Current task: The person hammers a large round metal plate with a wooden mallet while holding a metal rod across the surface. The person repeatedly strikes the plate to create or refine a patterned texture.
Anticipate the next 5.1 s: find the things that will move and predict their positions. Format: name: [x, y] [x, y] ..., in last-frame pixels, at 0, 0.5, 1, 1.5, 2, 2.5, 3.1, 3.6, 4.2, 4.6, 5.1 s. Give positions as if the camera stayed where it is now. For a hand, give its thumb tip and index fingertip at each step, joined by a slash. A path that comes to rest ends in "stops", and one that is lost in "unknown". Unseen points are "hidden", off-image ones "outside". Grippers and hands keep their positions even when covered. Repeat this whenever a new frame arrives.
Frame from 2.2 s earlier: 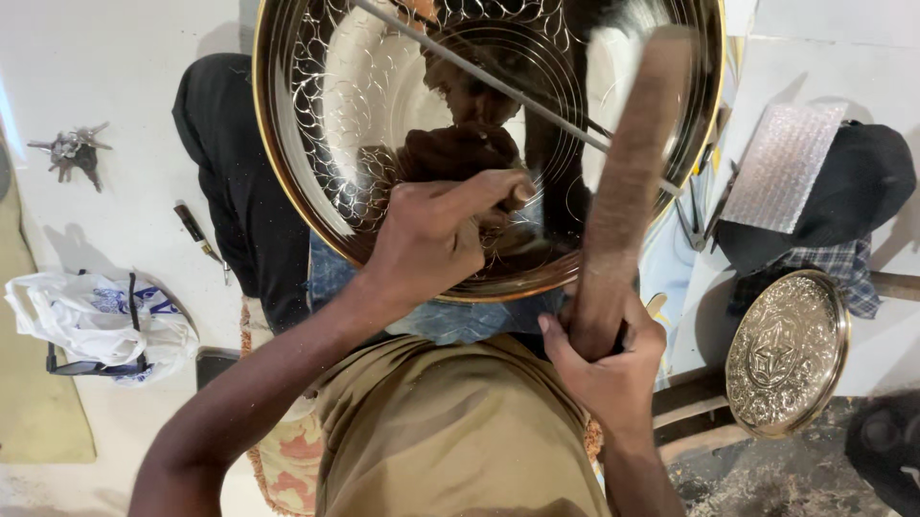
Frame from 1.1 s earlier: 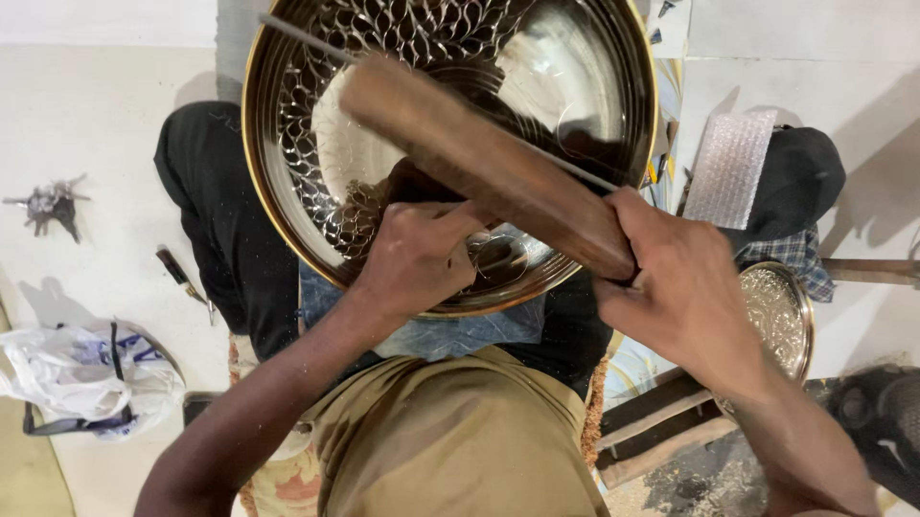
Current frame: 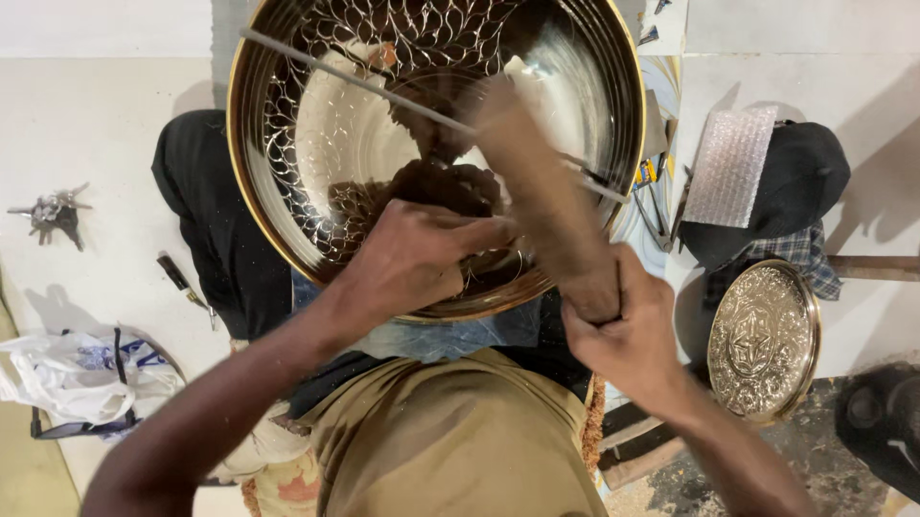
wooden mallet stick: [546, 201] [599, 282] [600, 274] [554, 250] [562, 159] [467, 210] [558, 248] [638, 265] [543, 193] [490, 186] [577, 215]
small metal chisel: [511, 253] [523, 273] [518, 237] [504, 231] [489, 224] [497, 233] [506, 243] [507, 247] [496, 234] [490, 232] [482, 230]
left hand: [452, 255]/[510, 222] [461, 252]/[535, 258] [453, 235]/[521, 228] [451, 231]/[534, 231] [458, 247]/[482, 227] [429, 251]/[466, 213] [441, 247]/[507, 225] [442, 228]/[512, 234] [434, 241]/[492, 225] [424, 254]/[460, 215] [435, 253]/[478, 217]
right hand: [576, 297]/[598, 260] [554, 337]/[579, 325] [539, 343]/[560, 330] [574, 337]/[593, 312] [580, 291]/[605, 244] [582, 303]/[586, 244] [566, 331]/[587, 296] [547, 335]/[572, 321] [557, 296]/[573, 263] [577, 308]/[589, 260] [537, 328]/[558, 305]

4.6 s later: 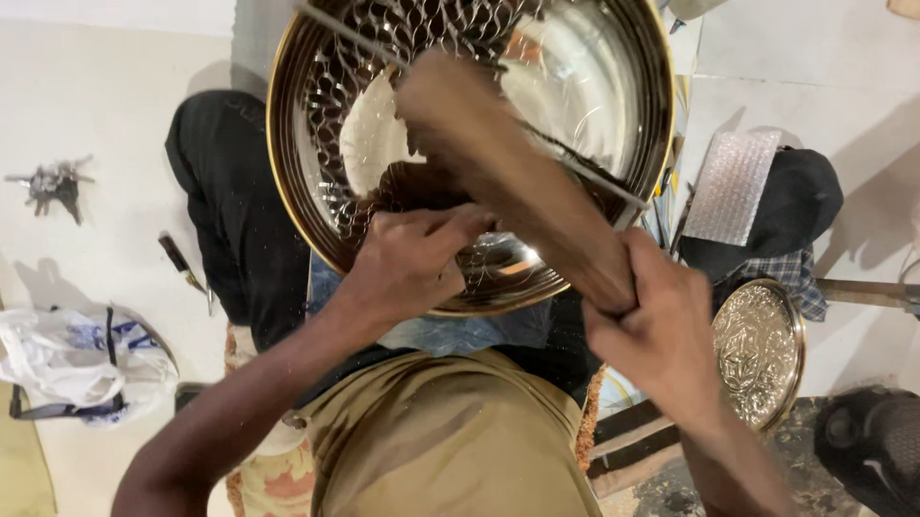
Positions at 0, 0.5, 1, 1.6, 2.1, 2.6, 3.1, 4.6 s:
wooden mallet stick: [520, 184] [597, 222] [532, 218] [631, 262] [560, 242] [604, 179] [576, 233] [674, 156]
small metal chisel: [516, 231] [509, 228] [523, 243] [539, 260] [529, 251] [518, 241] [447, 192] [407, 240]
large round engraved metal plate: [470, 115] [470, 115] [470, 115] [470, 115] [470, 115] [470, 115] [470, 115] [488, 135]
left hand: [447, 248]/[489, 211] [459, 248]/[506, 213] [467, 257]/[516, 230] [476, 241]/[541, 243] [461, 242]/[541, 238] [466, 243]/[518, 231] [436, 198]/[472, 176] [428, 261]/[420, 223]
right hand: [600, 311]/[614, 264] [549, 331]/[572, 310] [599, 326]/[613, 292] [565, 347]/[585, 335] [590, 338]/[608, 314] [583, 290]/[611, 275] [564, 320]/[586, 304] [602, 252]/[616, 239]

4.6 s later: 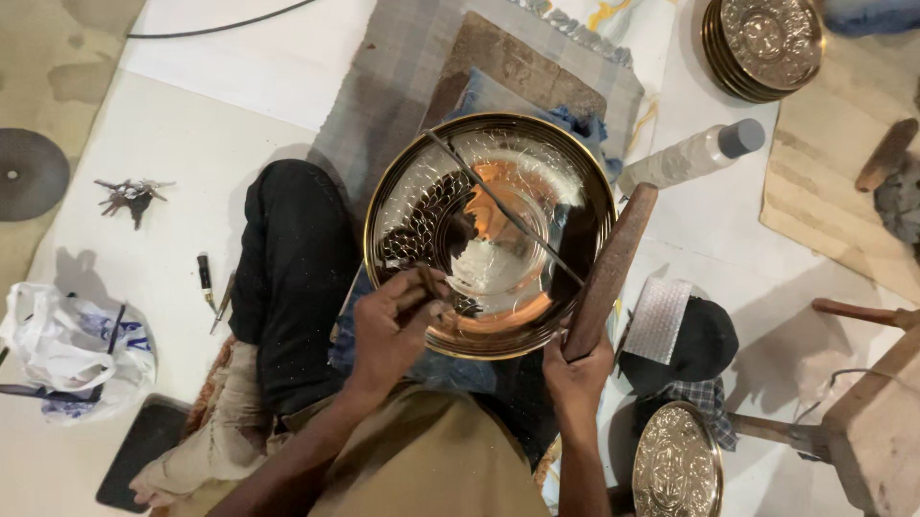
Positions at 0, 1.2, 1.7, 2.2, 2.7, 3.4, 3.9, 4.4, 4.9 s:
wooden mallet stick: [609, 273] [487, 286] [464, 274] [496, 267] [550, 332] [519, 357] [513, 270] [448, 278] [460, 277]
small metal chisel: [428, 287] [457, 319] [458, 323] [478, 316] [490, 332] [469, 293] [467, 308] [448, 325] [457, 326]
left hand: [440, 305]/[440, 278] [444, 316]/[461, 303] [447, 327]/[466, 309] [455, 339]/[481, 311] [447, 334]/[496, 320] [463, 304]/[489, 282] [440, 329]/[471, 294] [441, 333]/[448, 312] [447, 339]/[469, 307]
right hand: [558, 332]/[568, 324] [575, 343]/[568, 302] [558, 352]/[549, 306] [558, 365]/[560, 329] [533, 403]/[550, 389] [504, 411]/[527, 404] [532, 349]/[556, 334] [567, 349]/[546, 319] [554, 360]/[549, 322]

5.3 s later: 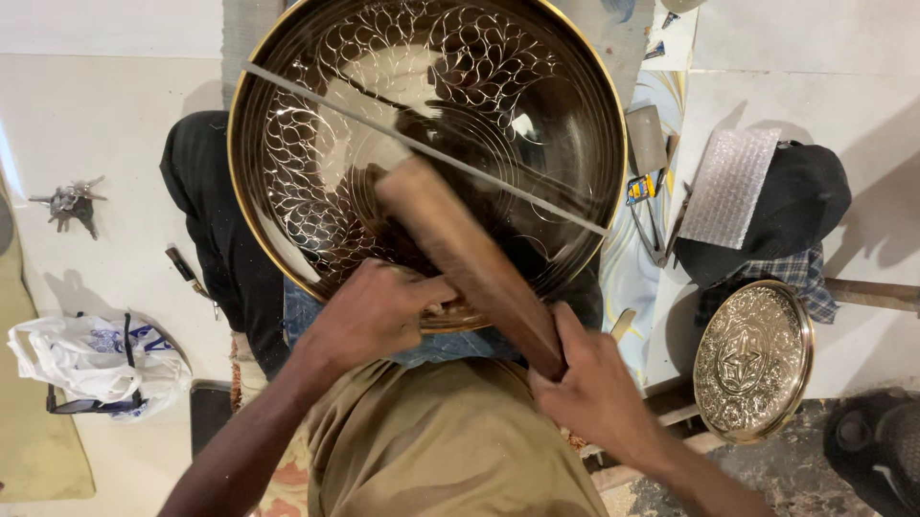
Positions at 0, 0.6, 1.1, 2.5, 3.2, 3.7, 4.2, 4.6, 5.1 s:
wooden mallet stick: [474, 267] [458, 277] [421, 237] [368, 224] [351, 231] [365, 199] [402, 219] [505, 283] [601, 373]
small metal chisel: [448, 304] [432, 296] [417, 288] [419, 291] [425, 293] [427, 287] [442, 291] [464, 302] [493, 316]
left hand: [412, 314]/[457, 285] [396, 311]/[448, 279] [398, 313]/[410, 282] [407, 303]/[413, 283] [417, 319]/[425, 290] [418, 305]/[427, 286] [429, 326]/[442, 291] [444, 315]/[478, 303] [454, 316]/[480, 313]
right hand: [536, 369]/[548, 339] [537, 371]/[540, 330] [557, 336]/[545, 281] [528, 308]/[519, 259] [528, 311]/[516, 255] [540, 305]/[530, 252] [546, 320]/[533, 271] [546, 376]/[562, 341] [531, 380]/[544, 382]

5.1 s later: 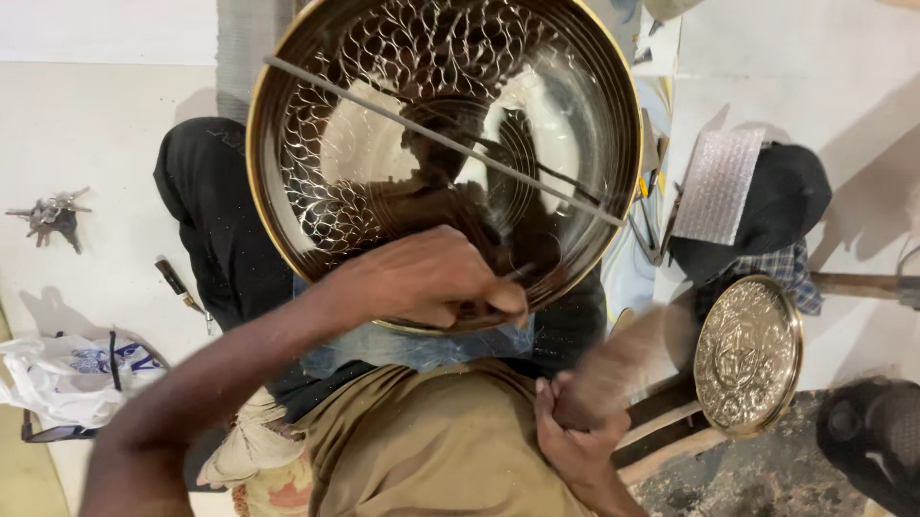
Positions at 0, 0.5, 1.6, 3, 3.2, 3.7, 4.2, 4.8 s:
wooden mallet stick: [618, 366] [784, 132] [655, 213] [385, 214] [457, 235] [542, 301] [559, 355] [511, 210]
small metal chisel: [515, 310] [298, 255] [303, 183] [436, 277] [445, 285] [495, 302] [489, 327] [449, 270]
large round engraved metal plate: [446, 146] [453, 149] [472, 150] [452, 144] stops
left hand: [475, 312]/[501, 308] [325, 252]/[315, 235] [342, 193]/[325, 159] [416, 304]/[433, 267] [422, 303]/[457, 268] [437, 281]/[516, 290] [466, 307]/[481, 308] [417, 303]/[443, 267]
right hand: [547, 378]/[562, 379] [606, 237]/[640, 221] [547, 284]/[569, 273] [561, 311]/[561, 275] [576, 339]/[570, 294] [532, 367]/[554, 358] [538, 379]/[564, 356] [553, 328]/[559, 302]

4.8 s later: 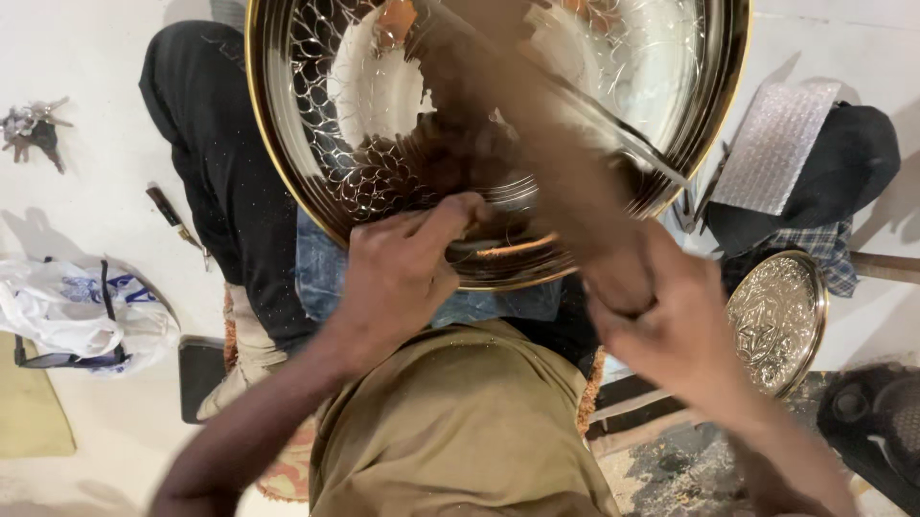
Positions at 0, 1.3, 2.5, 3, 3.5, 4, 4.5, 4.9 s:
wooden mallet stick: [553, 151] [672, 288] [476, 174] [468, 121] [511, 132] [328, 116] [308, 121] [391, 156]
small metal chisel: [474, 217] [540, 255] hidden [469, 215] [425, 218] [424, 239] [438, 235] [447, 237]
left hand: [435, 251]/[469, 212] [477, 223]/[549, 236] [434, 241]/[490, 190] [430, 256]/[454, 214] [410, 230]/[421, 193] [410, 247]/[421, 209] [413, 248]/[428, 208] [428, 262]/[441, 216]
right hand: [587, 290]/[599, 262] [553, 324]/[572, 322] [587, 303]/[602, 243] [586, 290]/[598, 233] [547, 269]/[569, 230] [566, 276]/[559, 215] [562, 246]/[554, 197] [590, 270]/[589, 229]

